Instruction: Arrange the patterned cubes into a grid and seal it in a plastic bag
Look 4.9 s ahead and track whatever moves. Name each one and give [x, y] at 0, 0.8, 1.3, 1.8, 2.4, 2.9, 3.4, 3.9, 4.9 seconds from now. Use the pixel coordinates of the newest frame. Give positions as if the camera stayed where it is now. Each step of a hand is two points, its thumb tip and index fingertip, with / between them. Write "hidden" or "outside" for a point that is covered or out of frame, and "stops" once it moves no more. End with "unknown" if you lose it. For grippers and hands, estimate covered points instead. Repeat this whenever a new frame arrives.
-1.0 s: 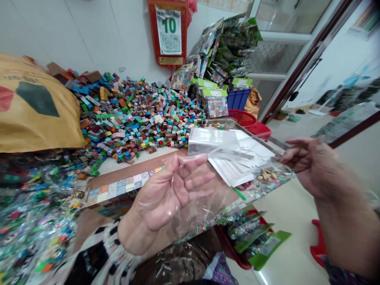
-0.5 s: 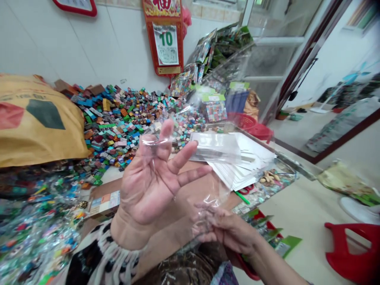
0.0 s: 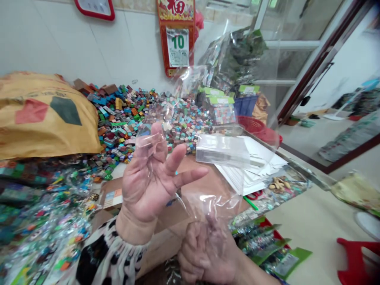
clear plastic bag: [223, 119] [147, 158] [108, 179] [123, 175] [132, 169] [133, 181] [134, 182] [136, 181] [140, 180]
left hand: [141, 138]/[143, 127] [107, 187]/[94, 186] unknown
right hand: [200, 205]/[194, 245] [188, 176]/[194, 180] [145, 177]/[155, 181] [161, 174]/[166, 179] [165, 175]/[173, 182] [173, 175]/[175, 182] [176, 171]/[178, 181] [177, 171]/[178, 178] [174, 172]/[177, 178]

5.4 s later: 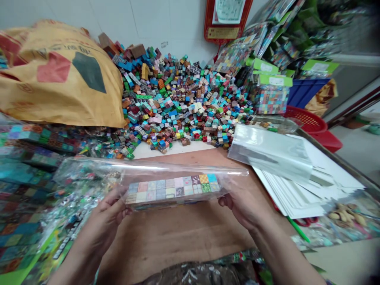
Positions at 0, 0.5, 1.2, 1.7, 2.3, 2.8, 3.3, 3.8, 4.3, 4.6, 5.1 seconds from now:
clear plastic bag: [166, 175] [175, 176] [176, 176] [172, 178] [170, 180] [166, 181] [163, 181] [165, 180] [168, 180] [168, 180] [166, 153]
left hand: [132, 196]/[134, 187] [136, 199]/[134, 201] [137, 200]/[136, 204] [138, 203]/[137, 198] [142, 201]/[140, 195] [144, 201]/[135, 202] [145, 205]/[132, 207] [143, 204]/[137, 202] [143, 203]/[134, 207] [143, 202]/[137, 202] [141, 197]/[140, 195]
right hand: [216, 174]/[213, 183] [213, 179]/[207, 181] [209, 183]/[210, 178] [213, 180]/[210, 180] [213, 180]/[211, 183] [218, 186]/[217, 189] [216, 187]/[218, 191] [222, 190]/[227, 180] [219, 192]/[231, 181] [219, 193]/[245, 195] [222, 149]/[216, 150]

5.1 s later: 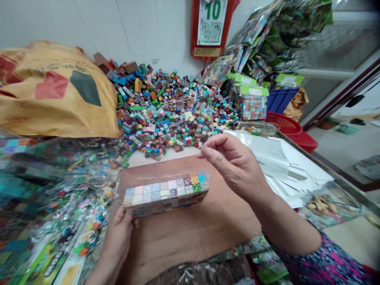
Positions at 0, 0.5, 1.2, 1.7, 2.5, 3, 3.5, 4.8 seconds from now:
clear plastic bag: [160, 158] [156, 154] [155, 153] [160, 155] [162, 154] [162, 158] [159, 159] [158, 159]
left hand: [137, 203]/[136, 202] [137, 207]/[134, 211] [139, 205]/[137, 203] [139, 207]/[139, 197] [139, 205]/[138, 204] [139, 204]/[136, 202] [141, 203]/[139, 194] [142, 206]/[138, 198]
right hand: [203, 151]/[200, 152] [200, 145]/[194, 153] [200, 147]/[195, 154] [204, 155]/[199, 158] [198, 175]/[193, 178] [219, 164]/[208, 165] [204, 182]/[204, 187] [206, 186]/[207, 191]

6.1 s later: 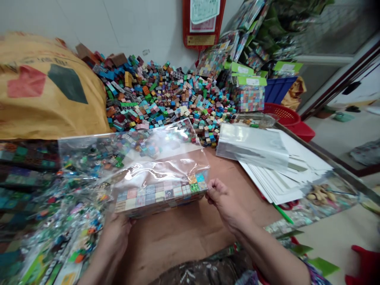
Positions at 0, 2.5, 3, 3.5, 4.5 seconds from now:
clear plastic bag: [153, 162] [154, 158] [152, 157] [152, 159] [163, 158]
right hand: [202, 184]/[210, 191] [206, 178]/[208, 184] [207, 177]/[208, 185] [206, 179]/[207, 186] [202, 183]/[207, 187]

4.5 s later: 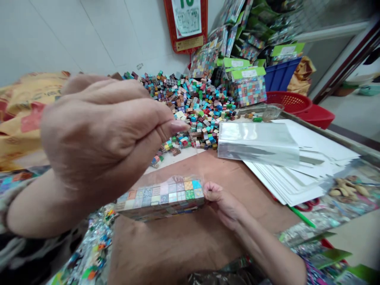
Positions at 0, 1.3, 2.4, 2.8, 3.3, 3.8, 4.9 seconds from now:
clear plastic bag: [157, 170] [145, 144] [146, 155] [146, 160] [144, 165] [143, 171] [155, 180]
left hand: [182, 116]/[168, 134] [217, 186]/[204, 188] unknown

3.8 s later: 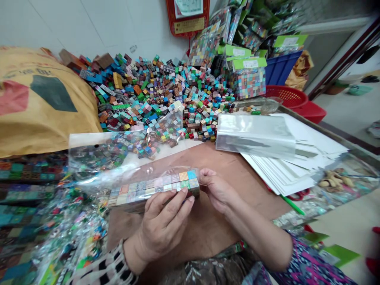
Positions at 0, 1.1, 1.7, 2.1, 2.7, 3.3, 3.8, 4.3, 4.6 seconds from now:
clear plastic bag: [140, 161] [152, 171] [159, 170] [159, 171] [153, 171] [147, 171] [142, 170] stops
left hand: [183, 208]/[192, 201] [101, 226]/[97, 225] [129, 210]/[129, 209] [132, 210]/[129, 207] [129, 208]/[128, 203] [133, 207]/[128, 199] [131, 212]/[128, 208] unknown
right hand: [191, 176]/[200, 179] [192, 183]/[201, 187] [191, 185]/[195, 187] [189, 185]/[194, 186] [190, 181]/[196, 189] [194, 179]/[196, 189] [195, 188]/[203, 195] [199, 183]/[202, 193] [201, 184]/[202, 194]

